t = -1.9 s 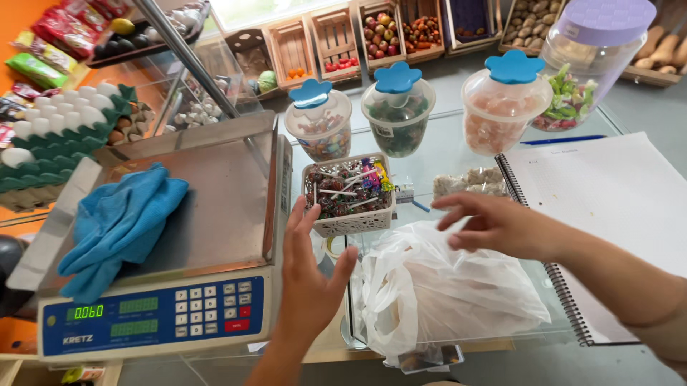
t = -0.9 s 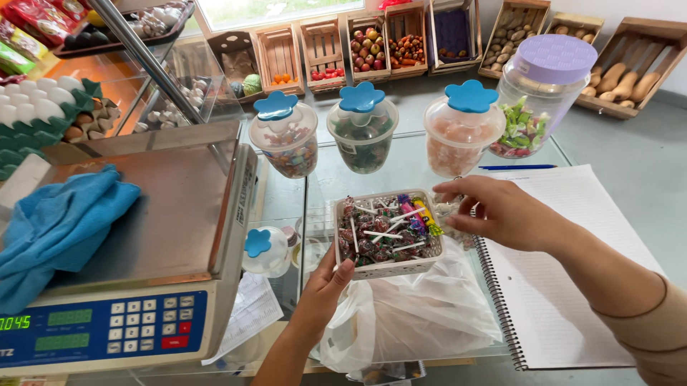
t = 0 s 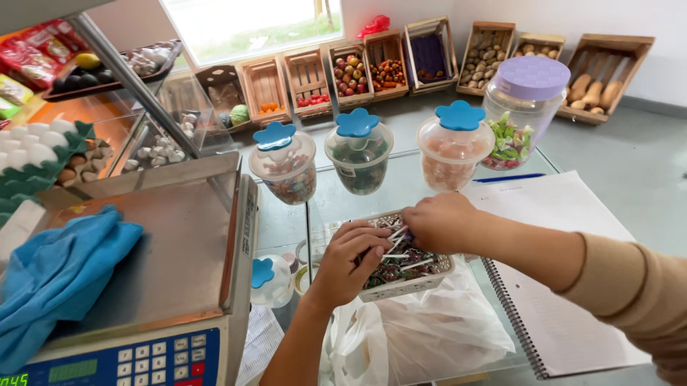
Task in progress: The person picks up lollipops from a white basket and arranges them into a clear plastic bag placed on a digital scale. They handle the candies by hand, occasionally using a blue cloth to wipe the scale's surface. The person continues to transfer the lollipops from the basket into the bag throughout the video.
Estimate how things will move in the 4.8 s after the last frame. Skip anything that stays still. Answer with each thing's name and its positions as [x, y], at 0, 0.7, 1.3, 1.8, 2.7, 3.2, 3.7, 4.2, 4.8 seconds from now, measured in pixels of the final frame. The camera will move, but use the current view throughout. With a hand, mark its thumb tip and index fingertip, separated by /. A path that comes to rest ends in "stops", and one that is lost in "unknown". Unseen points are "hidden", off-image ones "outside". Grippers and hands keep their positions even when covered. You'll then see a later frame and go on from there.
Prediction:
white perforated plastic basket: [395, 261] [392, 265] [385, 266] [394, 264] [401, 260] [398, 257] [409, 255] [429, 240] [381, 253]
bunch of colorful wrapped candies: hidden hidden hidden [415, 229] [541, 203] [532, 204] [541, 212] stops
pile of wrapped lollipops: [397, 259] [396, 266] [386, 265] [397, 260] [405, 253] [398, 252] [412, 251] hidden hidden
left hand: [386, 248]/[393, 247] [380, 247]/[390, 247] [380, 247]/[390, 246] [379, 246]/[390, 250] [379, 248]/[386, 237] [370, 239]/[348, 205] [421, 299]/[408, 206] [415, 230]/[387, 196] [345, 232]/[342, 241]
right hand: [415, 241]/[417, 226] [415, 235]/[408, 226] [415, 235]/[414, 219] [426, 235]/[432, 217] [532, 211]/[548, 182] [546, 220]/[541, 194] [430, 314]/[427, 211] [429, 213]/[462, 145] [342, 236]/[347, 192]

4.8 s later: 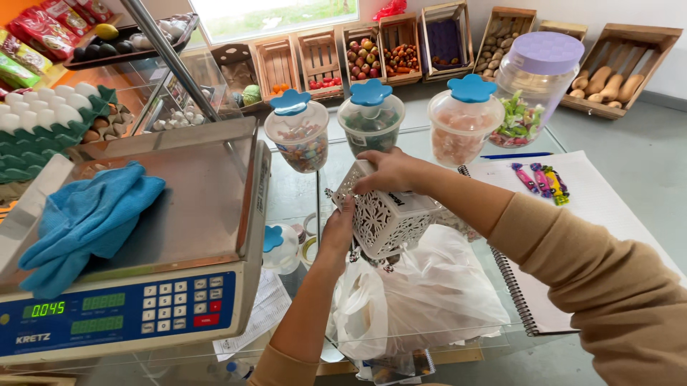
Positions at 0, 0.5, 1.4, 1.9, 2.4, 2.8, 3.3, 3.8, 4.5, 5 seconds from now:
white perforated plastic basket: [386, 212] [389, 178] [534, 194] [516, 180] [414, 166] outside [158, 359] [370, 197] [419, 199] [457, 197]
blue cleaning cloth: [97, 218] [97, 218] [97, 218] [97, 218] [97, 218] [58, 228] [120, 134] [427, 177] [426, 255] [439, 245]
blue cleaning cloth: [75, 244] [75, 244] [75, 244] [75, 244] [75, 244] [58, 250] [124, 148] [432, 195] [424, 259] [434, 246]
pile of wrapped lollipops: hidden [363, 230] [356, 215] [360, 219] [311, 243] stops
left hand: [354, 186]/[350, 202] [341, 197]/[326, 204] [437, 239]/[422, 231] [428, 229]/[430, 219] [332, 228]/[402, 191] outside [198, 379]/[117, 342] [415, 249]/[345, 177] [418, 253]/[401, 159] [449, 254]/[455, 165]
right hand: [350, 195]/[357, 156] [359, 163]/[357, 114] [586, 178]/[559, 137] [539, 170]/[529, 132] [465, 204]/[477, 142] [142, 226]/[89, 214] [161, 131]/[153, 72] [390, 187]/[402, 162] [407, 223]/[404, 219] [463, 231]/[449, 186]

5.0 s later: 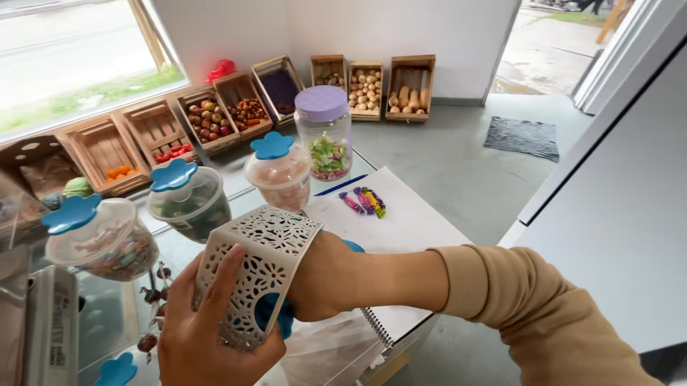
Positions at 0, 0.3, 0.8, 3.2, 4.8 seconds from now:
white perforated plastic basket: [255, 273] [155, 244] [275, 234] [178, 274] outside
blue cleaning cloth: [275, 315] [352, 342] [326, 285] [235, 351] [319, 246]
blue cleaning cloth: [275, 315] [347, 353] [327, 288] outside outside
left hand: [272, 329]/[236, 247] [202, 306]/[119, 249] [288, 300]/[253, 254] [237, 367]/[119, 362] outside
right hand: [290, 293]/[260, 256] [368, 325]/[317, 308] [263, 248]/[249, 212] [186, 334]/[178, 295] [268, 288]/[242, 275]

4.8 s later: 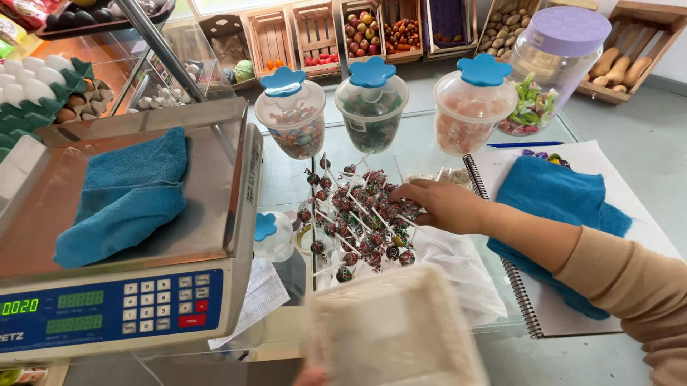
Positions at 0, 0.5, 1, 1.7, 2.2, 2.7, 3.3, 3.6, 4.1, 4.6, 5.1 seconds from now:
white perforated plastic basket: [389, 330] [462, 290] [473, 296] stops
green and red wrapped lollipop: hidden hidden hidden hidden hidden hidden [409, 184] [380, 226] [413, 266] [474, 270] [452, 314]
green and red wrapped lollipop: hidden hidden hidden hidden hidden hidden [435, 198] [450, 277] [422, 304] [425, 310] [430, 319]
dark red wrapped lollipop: hidden hidden hidden [445, 238] [425, 291] [426, 297] stops
left hand: [341, 361]/[334, 316] [411, 307]/[395, 266] [393, 215]/[388, 200] [450, 248]/[433, 235] [375, 217]/[379, 210] [402, 208]/[408, 199] [433, 189]/[410, 178] [378, 220]/[376, 222] [420, 269]/[412, 264] [481, 295]/[473, 293] [417, 320]/[419, 281]
right hand: [413, 222]/[394, 198] [466, 287]/[431, 275] [439, 288]/[429, 283] [454, 250]/[437, 233] [448, 284]/[445, 286] [463, 214]/[470, 210] [432, 204]/[426, 171] [457, 271]/[436, 266] [441, 301]/[443, 290] [496, 280]/[447, 245] [464, 328]/[452, 311]

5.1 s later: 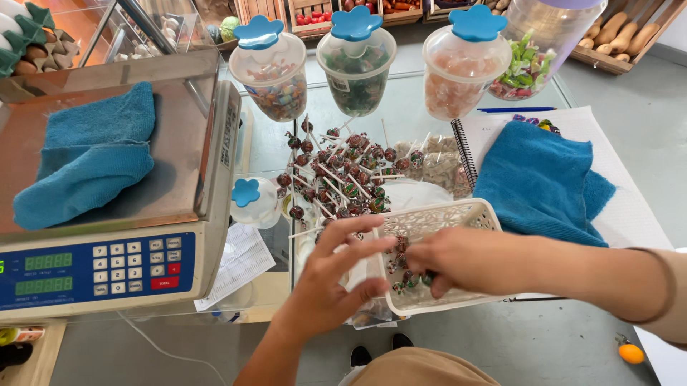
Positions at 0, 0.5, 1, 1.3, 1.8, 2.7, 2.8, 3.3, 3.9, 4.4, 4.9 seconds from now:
white perforated plastic basket: [442, 257] [454, 276] [448, 270] [447, 268] [450, 269] [450, 269] [450, 269] [450, 269] [450, 269] [455, 262] [449, 262]
green and red wrapped lollipop: [428, 279] [414, 307] [399, 290] [417, 297] stops
green and red wrapped lollipop: hidden hidden hidden hidden hidden outside outside [673, 280] [491, 260] hidden hidden
left hand: [387, 283]/[392, 245] [398, 325]/[401, 257] [387, 306]/[399, 242] [372, 299]/[397, 241] [389, 164]/[396, 154] [467, 254]/[472, 250] [454, 250]/[459, 254] [457, 258]/[459, 261] [495, 274]/[490, 253] [459, 264]/[472, 256] [446, 256]/[457, 252]
right hand: [439, 292]/[429, 277] [424, 308]/[428, 295] [411, 295]/[414, 281] [425, 277]/[411, 267] [413, 162]/[406, 155] outside outside [657, 293]/[659, 260] [539, 268]/[543, 238] [503, 269]/[501, 252] [500, 256]/[497, 222]

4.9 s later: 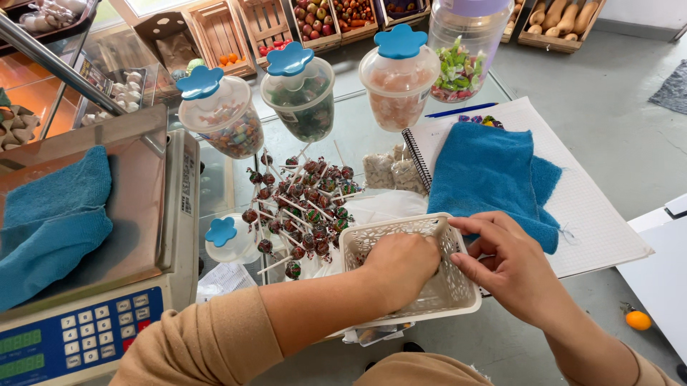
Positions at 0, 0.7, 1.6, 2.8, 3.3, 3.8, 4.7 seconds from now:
left hand: [414, 264]/[425, 258] [346, 166]/[358, 163] [425, 277]/[432, 287] [310, 165]/[327, 160] [444, 301]/[435, 292] [439, 308]/[434, 305] [390, 277]/[393, 282]
right hand: [457, 257]/[449, 224] [483, 266]/[474, 242] [497, 272]/[490, 256] [483, 287]/[470, 268] [492, 275]/[485, 252] [474, 272]/[466, 255] [459, 298]/[449, 304]

